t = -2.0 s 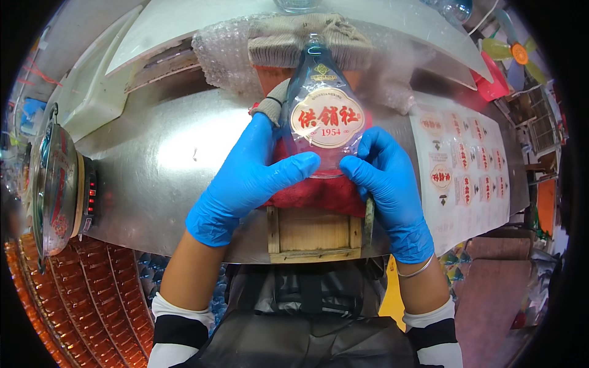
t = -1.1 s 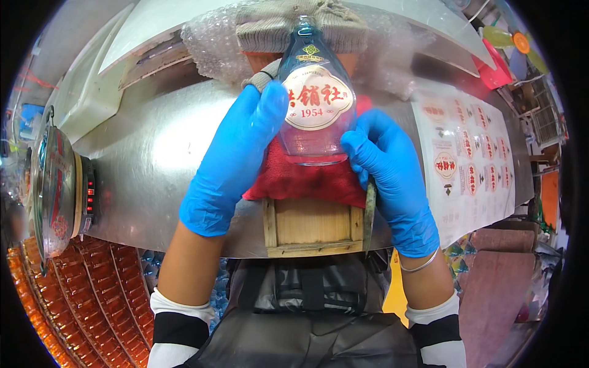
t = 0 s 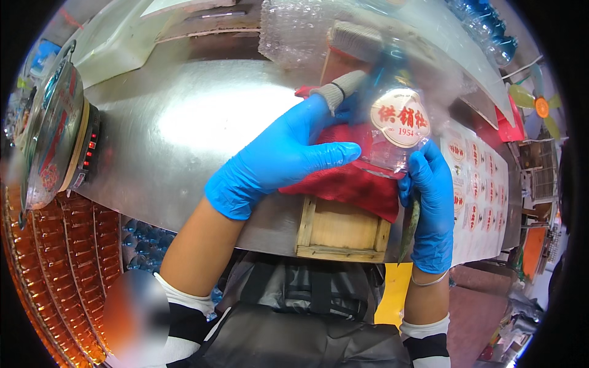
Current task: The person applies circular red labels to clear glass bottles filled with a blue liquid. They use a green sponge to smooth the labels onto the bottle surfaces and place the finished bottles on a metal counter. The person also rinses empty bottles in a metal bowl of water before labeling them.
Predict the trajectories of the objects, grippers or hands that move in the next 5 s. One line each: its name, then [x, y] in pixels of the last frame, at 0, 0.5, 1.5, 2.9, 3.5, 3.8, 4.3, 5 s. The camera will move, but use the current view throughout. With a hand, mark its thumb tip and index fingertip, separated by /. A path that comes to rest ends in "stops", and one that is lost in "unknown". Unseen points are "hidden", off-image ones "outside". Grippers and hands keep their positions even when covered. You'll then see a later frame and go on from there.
blue glass bottle with red label: [394, 115] [394, 114] [384, 111] [390, 118] [382, 118] [377, 117] [377, 120] [385, 122]
green smoothing sponge: [410, 225] [408, 225] [417, 220] [396, 188] [387, 206] [419, 179] [427, 188] [402, 192]
left hand: [359, 154]/[361, 81] [372, 160]/[363, 77] [369, 144]/[351, 78] [371, 182]/[338, 74] [371, 177]/[326, 68] [372, 177]/[327, 70] [354, 81]/[360, 86] [406, 85]/[397, 96]
right hand: [405, 153]/[412, 162] [404, 153]/[410, 163] [420, 148]/[408, 163] [378, 234]/[371, 222] [384, 239]/[381, 240] [420, 208]/[421, 213] [423, 214]/[424, 213] [410, 221]/[411, 203]

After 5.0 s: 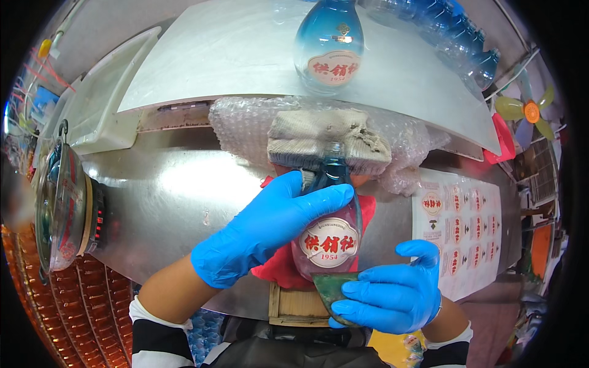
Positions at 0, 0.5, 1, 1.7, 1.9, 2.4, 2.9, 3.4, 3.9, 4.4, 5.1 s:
green smoothing sponge: [335, 292] [364, 151] [414, 198] [383, 278] [362, 280] [372, 281] [376, 285] [365, 282] [357, 283] [356, 283] [345, 290]
left hand: [346, 190]/[347, 188] [337, 261]/[316, 186] [294, 214]/[308, 179] [305, 222]/[307, 170] [319, 228]/[313, 174] [298, 208]/[304, 171] [299, 221]/[302, 179] [291, 210]/[307, 193] [294, 203]/[310, 205] [290, 206]/[307, 198] [278, 204]/[311, 197]
right hand: [346, 310]/[335, 306] [350, 156]/[359, 135] [445, 146]/[425, 184] [358, 227]/[369, 233] [343, 226]/[363, 231] [359, 225]/[366, 232] [356, 237]/[363, 232] [355, 224]/[365, 236] [355, 215]/[361, 232] [354, 224]/[359, 232] [343, 229]/[356, 235]

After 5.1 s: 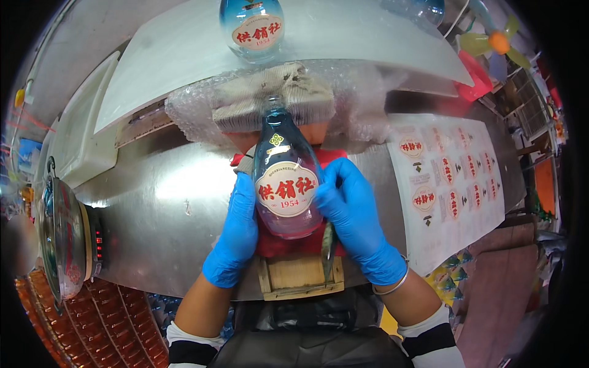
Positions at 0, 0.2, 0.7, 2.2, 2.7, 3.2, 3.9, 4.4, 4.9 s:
green smoothing sponge: [328, 248] [335, 248] [330, 242] [352, 227] [361, 171] [327, 183] [321, 156] [340, 100] [306, 157]
right hand: [308, 182]/[327, 188] [308, 184]/[329, 191] [312, 171]/[328, 190] [320, 166]/[320, 178] [376, 147]/[366, 144] [341, 157]/[351, 160] [331, 127]/[332, 112] [344, 80]/[342, 65] [306, 142]/[295, 118]

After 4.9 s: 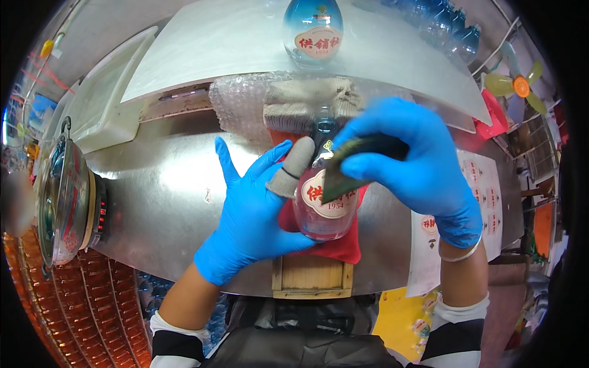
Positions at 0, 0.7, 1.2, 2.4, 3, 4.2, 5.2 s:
blue glass bottle with red label: [325, 188] [329, 177] [331, 181] [317, 180] [387, 268] [411, 361] hidden
green smoothing sponge: [354, 166] [353, 262] [387, 223] [362, 214] hidden [406, 364] hidden
left hand: [323, 235]/[314, 144] [319, 231]/[317, 194] [329, 230]/[307, 164] [324, 234]/[291, 149] [355, 295]/[377, 208] [394, 248]/[407, 221] [87, 215]/[79, 193]
right hand: [356, 152]/[350, 129] [357, 278]/[352, 274] [375, 227]/[388, 212] [371, 210]/[380, 210] [432, 211]/[415, 196] [417, 363]/[416, 367] [487, 264]/[482, 256]

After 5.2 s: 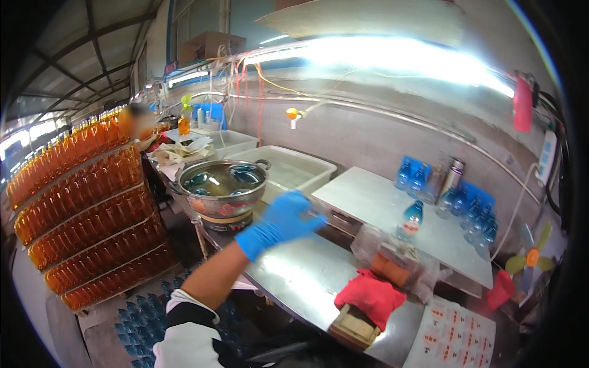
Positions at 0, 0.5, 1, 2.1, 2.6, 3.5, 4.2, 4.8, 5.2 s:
unlabeled blue glass bottle: hidden hidden [244, 162] [306, 221] [327, 255] [330, 257] [351, 255] [343, 250] [343, 250]
unlabeled blue glass bottle: hidden hidden hidden hidden hidden [244, 153] [324, 253] [315, 256] [315, 256]
unlabeled blue glass bottle: [241, 192] [241, 192] [241, 192] [241, 192] [241, 192] [241, 192] [241, 192] [210, 201] [211, 199]
left hand: [319, 219]/[320, 211] [242, 187]/[261, 180] [246, 173]/[242, 152] [259, 174]/[249, 167] [250, 199]/[248, 188] [247, 168]/[248, 135] [324, 257]/[321, 256] [224, 192]/[212, 182] [223, 193]/[208, 176]

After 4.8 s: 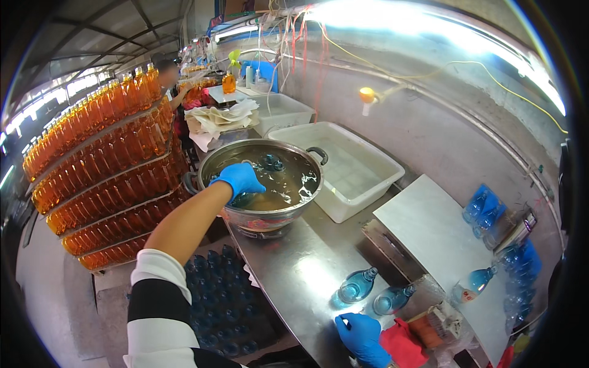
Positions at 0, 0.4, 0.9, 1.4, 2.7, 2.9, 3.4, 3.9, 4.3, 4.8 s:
unlabeled blue glass bottle: [241, 198] [243, 194] [285, 159] [374, 176] [372, 265] [376, 273] [383, 263] stops
unlabeled blue glass bottle: [271, 163] [271, 163] [273, 168] [275, 171] [343, 214] [324, 211] [341, 254] stops
unlabeled blue glass bottle: [237, 176] [237, 176] [237, 176] [237, 176] [237, 176] [237, 176] [237, 176] [246, 175] [258, 175] [242, 130]
left hand: [260, 190]/[246, 172] [259, 190]/[243, 163] [282, 180]/[275, 140] [263, 168]/[282, 156] [332, 206]/[339, 202] [332, 231]/[340, 225] [353, 260]/[354, 233] [266, 166]/[263, 160] [256, 192]/[257, 171] [251, 138]/[251, 133]
right hand: [338, 321]/[340, 320] [336, 318]/[339, 314] [282, 194]/[319, 147] [356, 183]/[384, 150] [376, 253]/[377, 253] [378, 262]/[381, 262] [389, 263]/[388, 250] [400, 321]/[411, 300] [403, 349]/[414, 331] [396, 360]/[411, 346]

